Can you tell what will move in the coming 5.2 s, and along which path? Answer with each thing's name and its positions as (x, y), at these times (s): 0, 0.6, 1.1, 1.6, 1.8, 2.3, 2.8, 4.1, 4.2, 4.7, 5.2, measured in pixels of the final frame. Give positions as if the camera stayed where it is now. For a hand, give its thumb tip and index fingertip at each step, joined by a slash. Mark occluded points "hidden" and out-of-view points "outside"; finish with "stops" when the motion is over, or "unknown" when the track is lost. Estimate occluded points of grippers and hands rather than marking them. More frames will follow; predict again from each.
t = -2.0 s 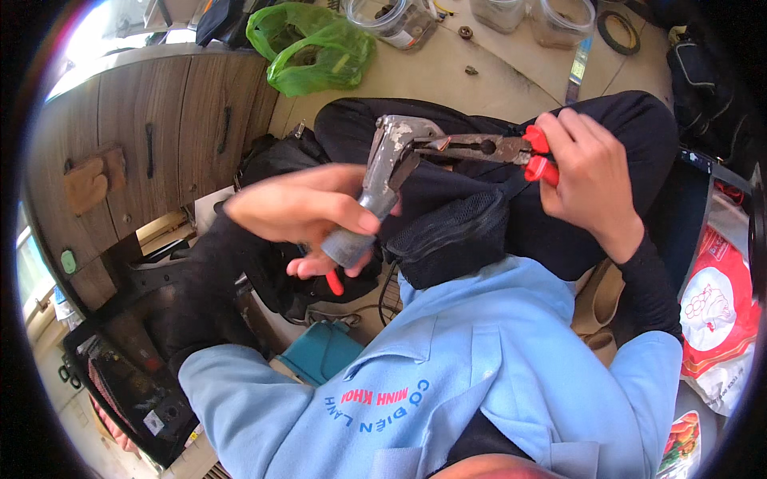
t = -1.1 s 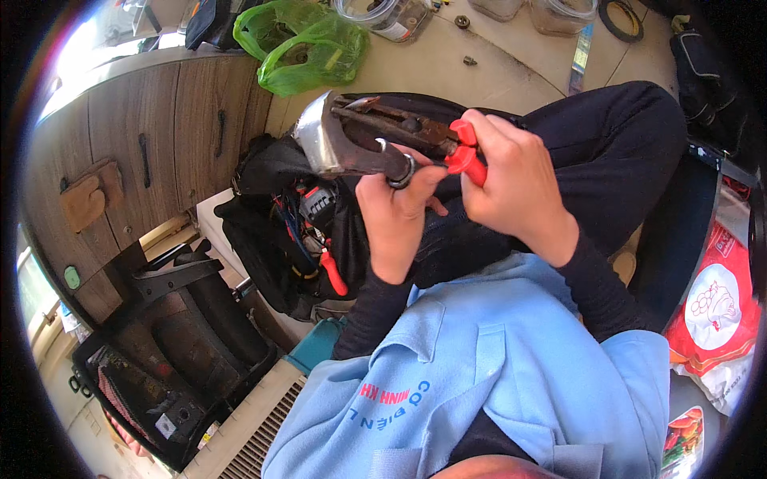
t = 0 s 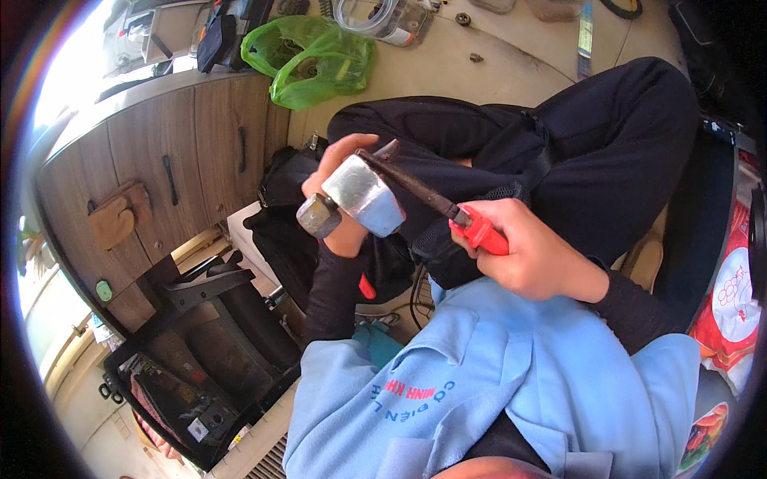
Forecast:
red-handled pliers: (455, 216) (490, 208) (559, 168) (492, 142) (501, 199) (515, 173) (537, 192) (532, 291) (531, 289) (515, 164) (535, 93)
metal pipe cutter: (360, 194) (351, 148) (459, 207) (439, 104) (401, 142) (398, 143) (448, 146) (482, 323) (487, 314) (411, 185) (412, 104)
short pinched copper tube piece: (385, 151) (421, 161) (483, 201) (468, 76) (452, 138) (444, 152) (491, 158) hidden hidden (448, 128) (481, 41)
hex flare nut: (318, 216) (366, 215) (379, 151) (392, 98) (398, 122) (413, 183) (446, 204) hidden hidden hidden hidden
left hand: (369, 159)/(363, 136) (321, 95)/(316, 65) (467, 262)/(443, 249) (435, 143)/(428, 103) (382, 139)/(360, 82) (321, 80)/(338, 80) (320, 72)/(352, 70) (401, 360)/(377, 358) (411, 360)/(391, 362) (526, 241)/(533, 235) (508, 189)/(517, 152)
right hand: (483, 258)/(474, 247) (503, 240)/(494, 216) (594, 157)/(577, 131) (493, 187)/(489, 172) (519, 253)/(507, 246) (542, 203)/(534, 183) (547, 223)/(534, 201) (542, 319)/(541, 313) (541, 318)/(540, 313) (528, 199)/(532, 178) (546, 139)/(545, 103)

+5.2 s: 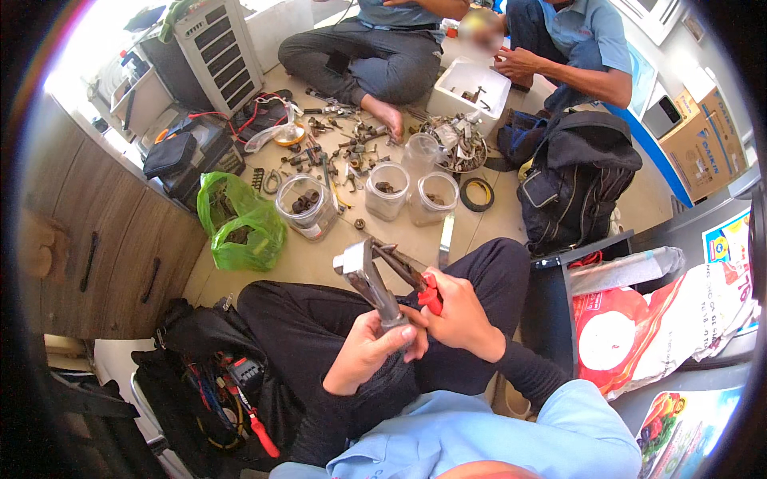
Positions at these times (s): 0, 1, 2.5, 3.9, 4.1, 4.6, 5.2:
red-handled pliers: (417, 281) (407, 321) (487, 141) (601, 247) (616, 382) (697, 281) (677, 228)
metal pipe cutter: (374, 285) (299, 344) (338, 248) (352, 259) stops
short pinched copper tube piece: (387, 248) (354, 333) hidden hidden hidden hidden hidden
left hand: (412, 337)/(412, 317) (286, 356)/(278, 338) (344, 262)/(336, 258) (299, 256)/(298, 252) (300, 255)/(298, 253) (293, 259)/(284, 256) (293, 249)/(289, 239)
right hand: (425, 310)/(424, 287) (433, 321)/(424, 303) (477, 163)/(475, 156) (562, 287)/(560, 270) (723, 321)/(681, 400) (696, 311)/(651, 346) (642, 260)/(641, 224)

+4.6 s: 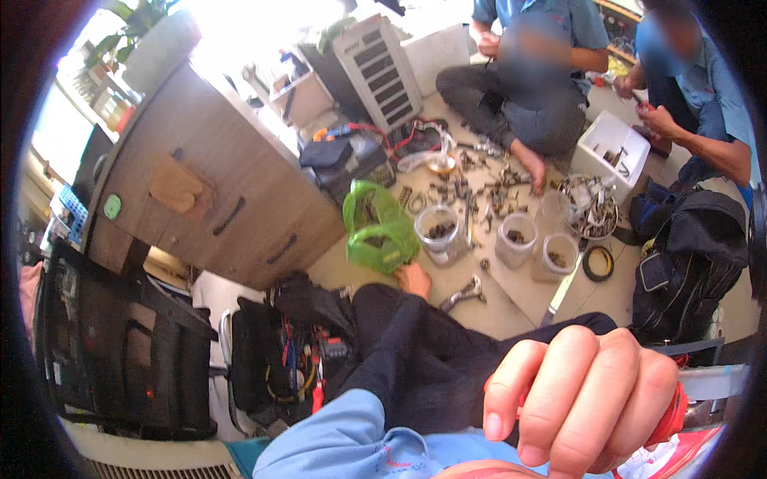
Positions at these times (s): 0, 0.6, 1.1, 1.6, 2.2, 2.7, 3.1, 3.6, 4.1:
red-handled pliers: (671, 413) (703, 355) hidden hidden (514, 330) (531, 328) (503, 300) (478, 306) (519, 293)
hex flare nut: hidden hidden hidden hidden (463, 308) (468, 312) (462, 304) (466, 310) (428, 232)
left hand: (420, 274)/(413, 268) (423, 265)/(422, 255) (421, 271)/(420, 265) (433, 267)/(429, 264) (464, 323)/(464, 302) (466, 324)/(465, 299) (458, 300)/(466, 297) (461, 298)/(470, 299) (438, 231)/(435, 229)
right hand: (644, 439)/(606, 450) (645, 372)/(674, 339) unknown

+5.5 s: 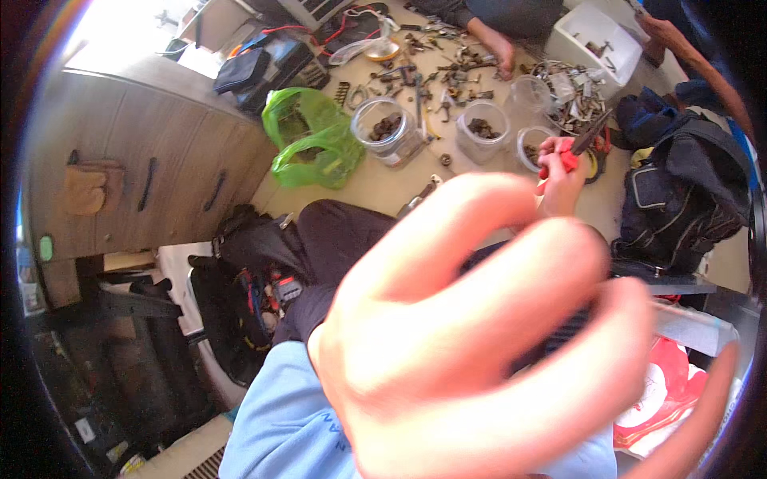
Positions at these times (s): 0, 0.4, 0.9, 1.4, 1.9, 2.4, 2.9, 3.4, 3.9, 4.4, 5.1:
red-handled pliers: (573, 148) (576, 139) (578, 80) (577, 82) (564, 79) (536, 114) (501, 125) (467, 155) (446, 181) (439, 183) (445, 171)
flare nut with short copper tube: hidden hidden hidden hidden (514, 67) (495, 105) (462, 121) (434, 155) (418, 187) (408, 190) (410, 178)
left hand: (584, 357)/(596, 304) (630, 378)/(654, 355) (433, 65)/(430, 63) (427, 71)/(424, 67) (499, 65)/(497, 56) (478, 116)/(467, 88) (424, 206)/(426, 196) (412, 178)/(414, 151) (414, 204)/(422, 195) (399, 205)/(400, 197) (401, 187)/(408, 173)
right hand: (545, 153)/(553, 149) (551, 140)/(559, 136) (551, 80)/(559, 77) (553, 83)/(561, 80) (534, 73)/(526, 59) (493, 122)/(491, 95) (461, 137)/(471, 110) (432, 173)/(443, 139) (421, 198)/(418, 170) (418, 202)/(411, 179) (416, 187)/(411, 171)

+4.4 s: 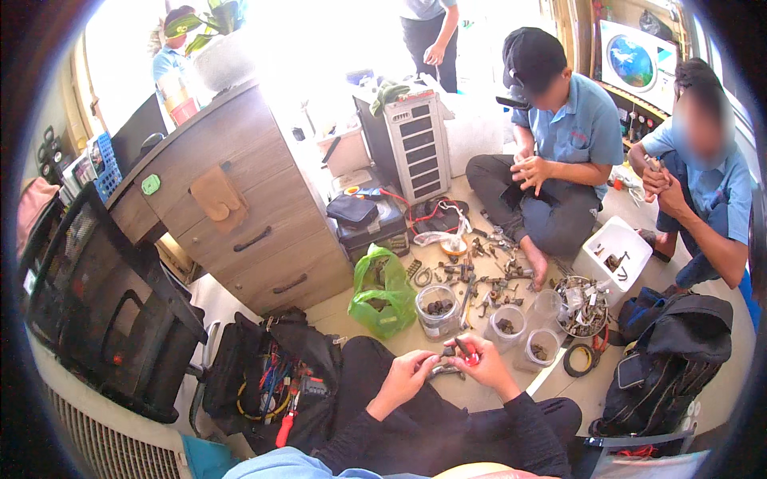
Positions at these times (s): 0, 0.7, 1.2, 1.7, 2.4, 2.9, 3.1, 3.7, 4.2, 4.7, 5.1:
red-handled pliers: (467, 353) (475, 346) (467, 348) (446, 361) (462, 377) (492, 326) (524, 306) (534, 310) (544, 305) (516, 316) (513, 320)
flare nut with short copper tube: (445, 352) (450, 344) (426, 329) (414, 339) (382, 349) (434, 356) hidden hidden hidden hidden hidden
gray tube with nut: hidden hidden hidden hidden hidden hidden hidden hidden (485, 283) (474, 320) (475, 335)
left hand: (435, 360)/(437, 356) (442, 347)/(450, 341) (426, 336)/(433, 328) (419, 349)/(418, 334) (387, 354)/(380, 347) (436, 355)/(431, 349) (483, 291)/(477, 295) (471, 306)/(460, 296) (478, 298)/(483, 295) (462, 334)/(472, 331) (462, 346)/(467, 335)
right hand: (449, 362)/(450, 345) (452, 351)/(452, 341) (446, 356)/(440, 346) (439, 379)/(423, 371) (457, 388)/(464, 391) (491, 348)/(484, 347) (518, 330)/(507, 322) (532, 337)/(521, 327) (533, 323)/(527, 317) (496, 314)/(489, 304) (489, 327)/(484, 317)

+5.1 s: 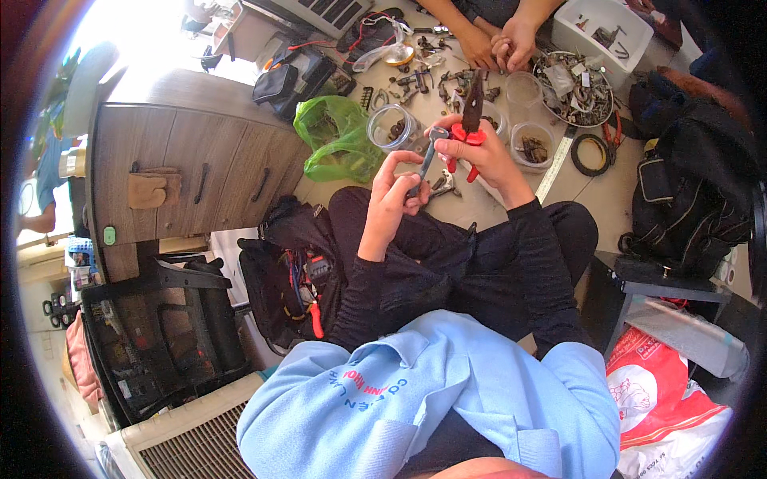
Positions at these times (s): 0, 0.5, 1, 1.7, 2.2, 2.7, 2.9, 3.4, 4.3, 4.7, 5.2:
red-handled pliers: (470, 126) (444, 146) (447, 135) (437, 152) (445, 176) (405, 211) (410, 207) (423, 179) (490, 173) (486, 174) (438, 184)
flare nut with short copper tube: hidden hidden hidden hidden (383, 238) (374, 226) (383, 216) (404, 213) (397, 201) stops
gray tube with nut: (428, 158) (423, 168) (419, 164) (394, 177) (356, 207) (337, 202) (348, 191) (345, 205) (389, 262) (407, 269) (350, 184)
left hand: (415, 177)/(420, 159) (401, 157)/(419, 152) (414, 165)/(422, 169) (389, 180)/(405, 182) (350, 206)/(362, 197) (336, 203)/(345, 190) (362, 203)/(375, 191) (362, 203)/(374, 193) (369, 376)/(403, 326) (365, 373)/(428, 339) (353, 176)/(373, 176)
right hand: (438, 144)/(432, 132) (426, 181)/(426, 168) (421, 151)/(427, 154) (424, 167)/(421, 171) (425, 187)/(442, 192) (386, 241)/(403, 232) (386, 234)/(401, 224) (406, 205)/(415, 190) (495, 189)/(506, 185) (493, 187)/(503, 185) (437, 202)/(436, 188)

